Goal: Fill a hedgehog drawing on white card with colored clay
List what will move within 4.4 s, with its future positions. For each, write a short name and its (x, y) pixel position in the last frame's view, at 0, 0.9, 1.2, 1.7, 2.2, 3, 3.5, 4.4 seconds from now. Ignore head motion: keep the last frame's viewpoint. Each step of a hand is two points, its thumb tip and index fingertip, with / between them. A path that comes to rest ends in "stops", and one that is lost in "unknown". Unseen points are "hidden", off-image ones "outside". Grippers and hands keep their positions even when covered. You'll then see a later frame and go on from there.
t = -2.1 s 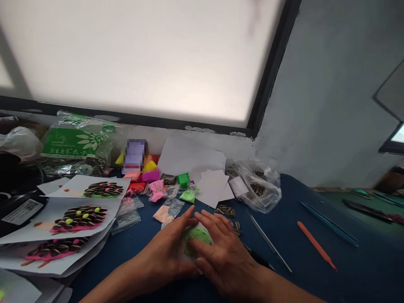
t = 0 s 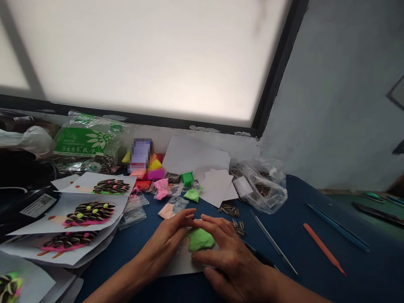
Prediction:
left hand: (189, 226)/(198, 210) (186, 266)/(202, 212) (185, 268)/(202, 216) (185, 268)/(202, 216) (183, 268)/(203, 217) (184, 267)/(205, 217) (184, 268)/(206, 216) (185, 269)/(202, 216)
right hand: (207, 273)/(193, 267) (207, 260)/(200, 256) (206, 264)/(201, 253) (202, 276)/(198, 251) (206, 257)/(203, 242) (208, 252)/(205, 233) (207, 252)/(204, 228) (207, 255)/(201, 231)

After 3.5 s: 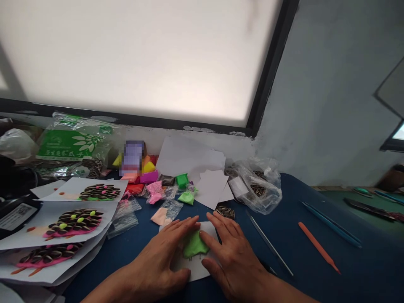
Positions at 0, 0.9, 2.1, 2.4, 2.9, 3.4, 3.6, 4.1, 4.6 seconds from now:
left hand: (177, 276)/(200, 219) (178, 276)/(197, 219) (175, 275)/(195, 216) (178, 274)/(194, 215) (178, 274)/(195, 214) (179, 272)/(194, 213) (174, 278)/(194, 212) (173, 276)/(193, 216) (175, 272)/(196, 216)
right hand: (201, 258)/(198, 232) (201, 261)/(195, 236) (199, 275)/(192, 250) (196, 280)/(188, 250) (193, 282)/(184, 253) (190, 282)/(182, 251) (199, 266)/(192, 240) (211, 272)/(200, 246) (216, 269)/(207, 257)

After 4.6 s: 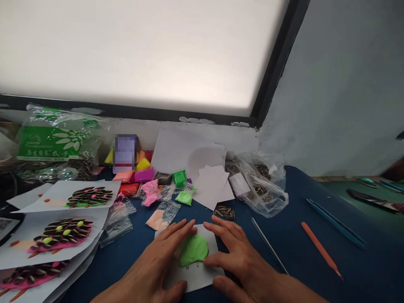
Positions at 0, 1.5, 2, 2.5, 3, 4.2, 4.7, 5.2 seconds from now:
right hand: (213, 282)/(205, 266) (206, 281)/(198, 265) (201, 276)/(189, 281) (195, 270)/(188, 282) (196, 276)/(195, 297) (198, 268)/(205, 289) (188, 284)/(186, 261) (187, 282)/(186, 256)

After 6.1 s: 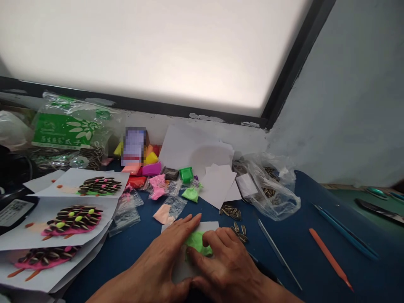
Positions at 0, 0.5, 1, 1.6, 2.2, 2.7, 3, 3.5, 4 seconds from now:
left hand: (185, 276)/(197, 221) (178, 275)/(198, 220) (177, 277)/(199, 221) (177, 276)/(200, 220) (178, 275)/(198, 222) (180, 272)/(200, 221) (178, 274)/(198, 222) (178, 271)/(200, 221) (178, 270)/(199, 220)
right hand: (191, 283)/(191, 252) (194, 270)/(190, 243) (199, 279)/(193, 247) (194, 281)/(193, 238) (196, 290)/(196, 250) (204, 269)/(200, 242) (202, 270)/(200, 239) (199, 272)/(196, 236) (205, 264)/(204, 234)

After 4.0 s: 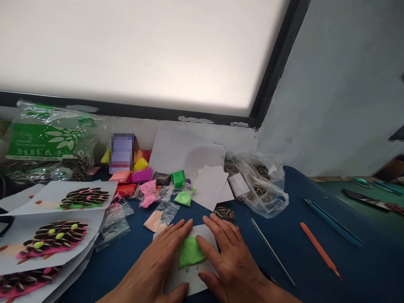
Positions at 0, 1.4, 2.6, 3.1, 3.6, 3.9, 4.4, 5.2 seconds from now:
right hand: (198, 269)/(196, 238) (202, 299)/(197, 258) (203, 293)/(197, 259) (215, 275)/(210, 270) (214, 274)/(209, 272) (213, 275)/(207, 268) (205, 284)/(199, 272) (213, 271)/(197, 269)

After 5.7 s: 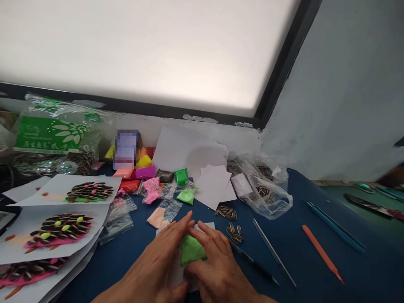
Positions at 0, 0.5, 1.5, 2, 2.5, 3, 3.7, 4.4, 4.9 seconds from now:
green clay lump: (193, 250) (192, 249) (202, 248) (200, 249) (200, 250) (200, 249) (200, 250) (207, 249) (207, 249)
left hand: (177, 273)/(190, 216) (177, 273)/(192, 218) (175, 275)/(199, 225) (178, 275)/(198, 222) (179, 275)/(198, 222) (181, 276)/(198, 222) (180, 276)/(198, 222) (188, 278)/(205, 226) (174, 239)/(184, 205)
right hand: (195, 272)/(191, 274) (198, 268)/(188, 271) (209, 277)/(204, 251) (208, 271)/(208, 238) (206, 263)/(202, 236) (205, 259)/(199, 233) (206, 255)/(200, 234) (218, 233)/(210, 227) (226, 224)/(222, 232)

